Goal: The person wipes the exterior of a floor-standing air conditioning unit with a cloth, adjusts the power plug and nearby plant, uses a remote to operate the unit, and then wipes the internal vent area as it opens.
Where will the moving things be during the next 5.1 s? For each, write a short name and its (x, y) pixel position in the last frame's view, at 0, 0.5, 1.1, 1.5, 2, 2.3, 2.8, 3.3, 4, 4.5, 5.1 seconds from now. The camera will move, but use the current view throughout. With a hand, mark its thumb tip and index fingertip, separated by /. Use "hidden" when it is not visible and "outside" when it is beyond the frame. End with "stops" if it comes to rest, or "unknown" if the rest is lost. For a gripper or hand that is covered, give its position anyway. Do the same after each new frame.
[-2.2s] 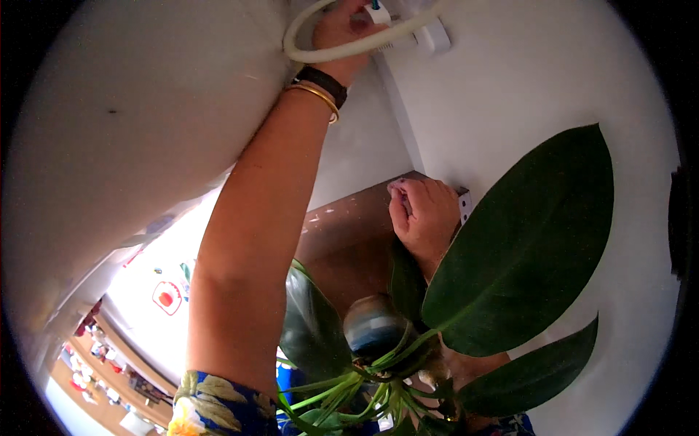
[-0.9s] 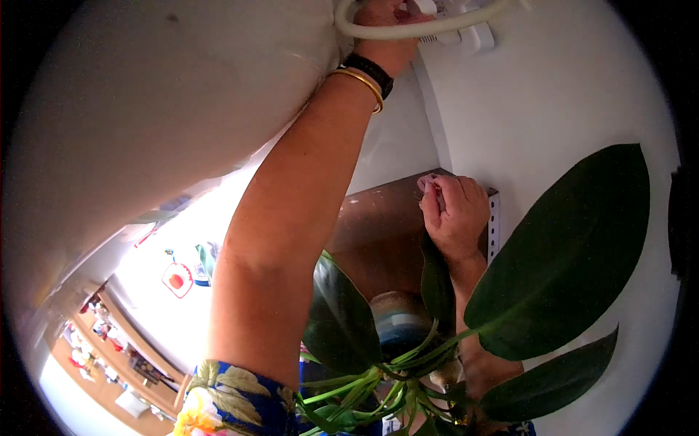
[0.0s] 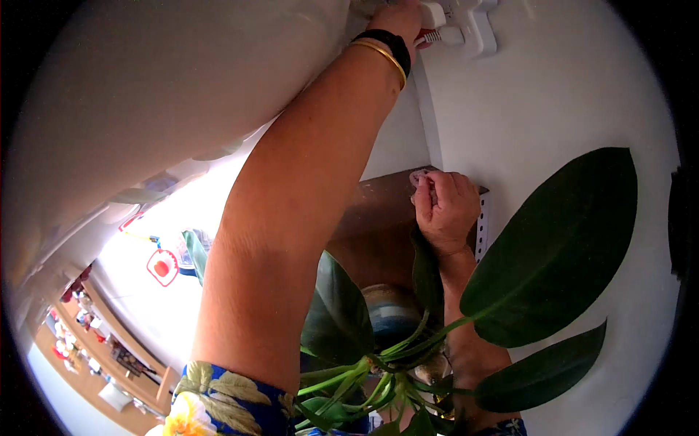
white air conditioner power plug: (433, 14) (435, 11) (416, 43) (406, 59) (400, 57) (397, 90) (390, 123) (401, 131) (427, 67) (402, 27) outside
small purple cloth: (422, 181) (426, 179) (425, 178) (424, 178) (425, 176) (428, 169) (423, 169) stops
left hand: outside/(423, 11) outside/(429, 12) (422, 3)/(435, 16) (415, 31)/(413, 27) (377, 65)/(396, 44) (372, 93)/(393, 59) (364, 129)/(398, 113) (379, 131)/(398, 119) (437, 85)/(413, 43) (419, 45)/(401, 33) (388, 2)/outside
right hand: (424, 179)/(430, 177) (433, 178)/(437, 175) (430, 180)/(433, 175) (427, 181)/(430, 177) (423, 185)/(425, 175) (426, 175)/(429, 165) (423, 173)/(424, 164) (423, 173)/(425, 164) (416, 174)/(417, 166) (419, 174)/(421, 166) (424, 173)/(425, 166)

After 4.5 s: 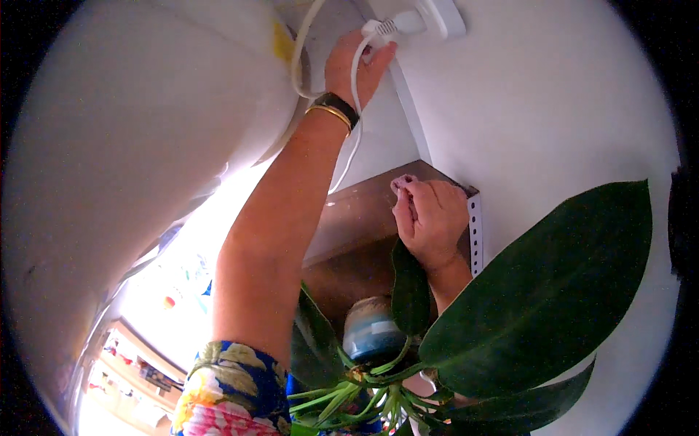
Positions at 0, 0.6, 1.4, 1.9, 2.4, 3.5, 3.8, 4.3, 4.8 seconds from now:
white air conditioner power plug: (377, 33) (325, 7) (354, 13) outside (394, 13) outside outside outside hidden
small purple cloth: (404, 186) (405, 188) (403, 189) (416, 186) (406, 187) (407, 184) (405, 183) (404, 183) (455, 235)
left hand: (397, 50)/(377, 38) (356, 9)/(346, 2) (396, 19)/outside (413, 13)/outside outside (384, 8)/(383, 15) (382, 1)/(385, 12) (389, 4)/(392, 14) (403, 69)/(379, 41)
right hand: (405, 191)/(407, 184) (411, 189)/(412, 183) (406, 190)/(409, 182) (419, 187)/(426, 180) (409, 193)/(410, 186) (408, 191)/(408, 184) (404, 191)/(406, 187) (406, 191)/(408, 187) (422, 187)/(429, 181)

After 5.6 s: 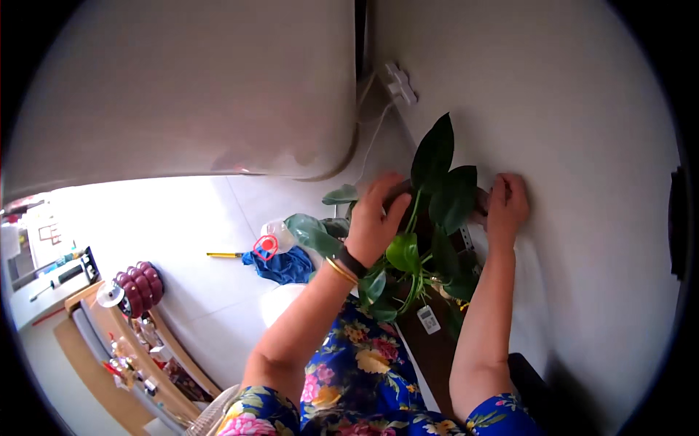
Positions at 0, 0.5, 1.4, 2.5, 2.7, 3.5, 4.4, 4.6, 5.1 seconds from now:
small purple cloth: (481, 204) (377, 286) outside (386, 408) (363, 417) (352, 432) outside outside outside
white remote control: (428, 319) (428, 319) (428, 319) (428, 319) (428, 319) (428, 319) (420, 354) (408, 404) outside
left hand: (406, 199)/(398, 175) (367, 271)/(377, 241) outside (393, 399)/(393, 388) (369, 404)/(373, 399) (356, 417)/(349, 416) outside outside outside
right hand: (494, 180)/(493, 178) (380, 322)/(383, 286) outside/(480, 428) (551, 398)/(550, 373) (498, 351)/(496, 337) (441, 348)/(453, 338) (408, 362)/(419, 341) (396, 417)/(403, 390) outside

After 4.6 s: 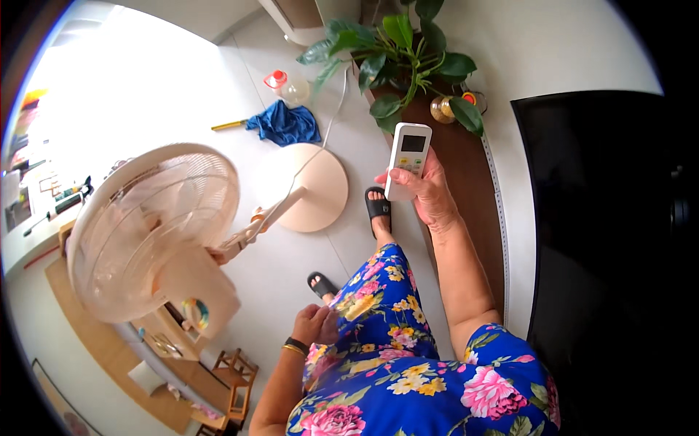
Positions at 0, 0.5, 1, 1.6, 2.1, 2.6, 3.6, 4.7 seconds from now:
small purple cloth: (330, 326) (291, 333) (290, 324) (291, 317) (294, 323) (293, 329) (364, 364) (376, 290)
white remote control: (407, 161) (473, 274) (451, 374) (469, 342) (414, 370) (424, 343) (368, 341) (354, 237)
left hand: (327, 308)/(327, 313) (283, 323)/(282, 328) (275, 320)/(274, 321) (280, 310)/(278, 312) (284, 317)/(281, 319) (285, 325)/(283, 326) (377, 346)/(383, 325) (372, 259)/(372, 244)
right hand: (396, 169)/(400, 139) (466, 220)/(438, 208) (468, 285)/(416, 284) (492, 248)/(429, 264) (425, 301)/(372, 260) (419, 295)/(408, 242) (371, 309)/(364, 288) (414, 17)/outside

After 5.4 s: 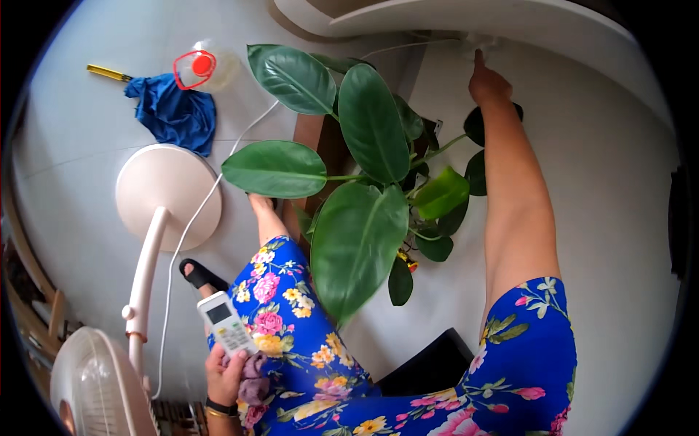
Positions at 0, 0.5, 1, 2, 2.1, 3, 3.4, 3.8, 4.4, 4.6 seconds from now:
small purple cloth: (253, 384) (242, 363) (243, 358) (241, 348) (241, 346) (241, 339) (241, 336) stops
white remote control: (227, 326) (221, 312) (221, 311) (220, 303) (219, 301) (221, 294) (221, 292) stops
left hand: (244, 351)/(242, 337) (234, 334)/(233, 324) (233, 333)/(232, 324) (230, 323)/(230, 315) (231, 322)/(230, 314) unknown
right hand: (481, 80)/(478, 51) (487, 87)/(492, 56) (501, 89)/(496, 65) (493, 102)/(494, 75) (493, 99)/(494, 72) (501, 79)/(497, 54) (497, 86)/(492, 64) (490, 77)/(480, 59) (483, 79)/(475, 58) (483, 78)/(475, 57)

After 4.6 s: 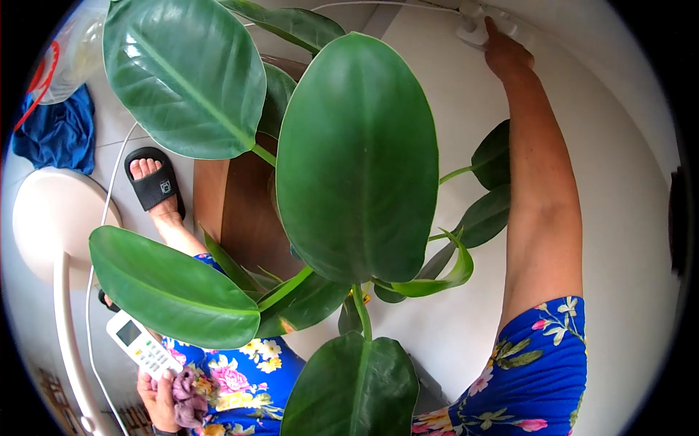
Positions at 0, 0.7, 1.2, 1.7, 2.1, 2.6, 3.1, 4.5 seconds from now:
small purple cloth: (189, 398) (183, 395) (185, 395) (186, 389) (186, 386) (185, 387) (183, 384) (184, 381)
white remote control: (143, 347) (139, 343) (139, 340) (142, 338) (146, 341) (141, 338) (142, 337) (137, 327)
left hand: (162, 371)/(158, 360) (160, 370)/(154, 356) (162, 367)/(157, 354) (163, 362)/(158, 344) (163, 358)/(158, 342) (161, 359)/(156, 343) (158, 354)/(153, 339) (159, 353)/(154, 339)
right hand: (496, 44)/(489, 17) (496, 45)/(492, 18) (485, 52)/(484, 24) (496, 51)/(493, 22) (488, 58)/(477, 31) (481, 51)/(473, 24) (497, 38)/(498, 16) (494, 46)/(486, 25)

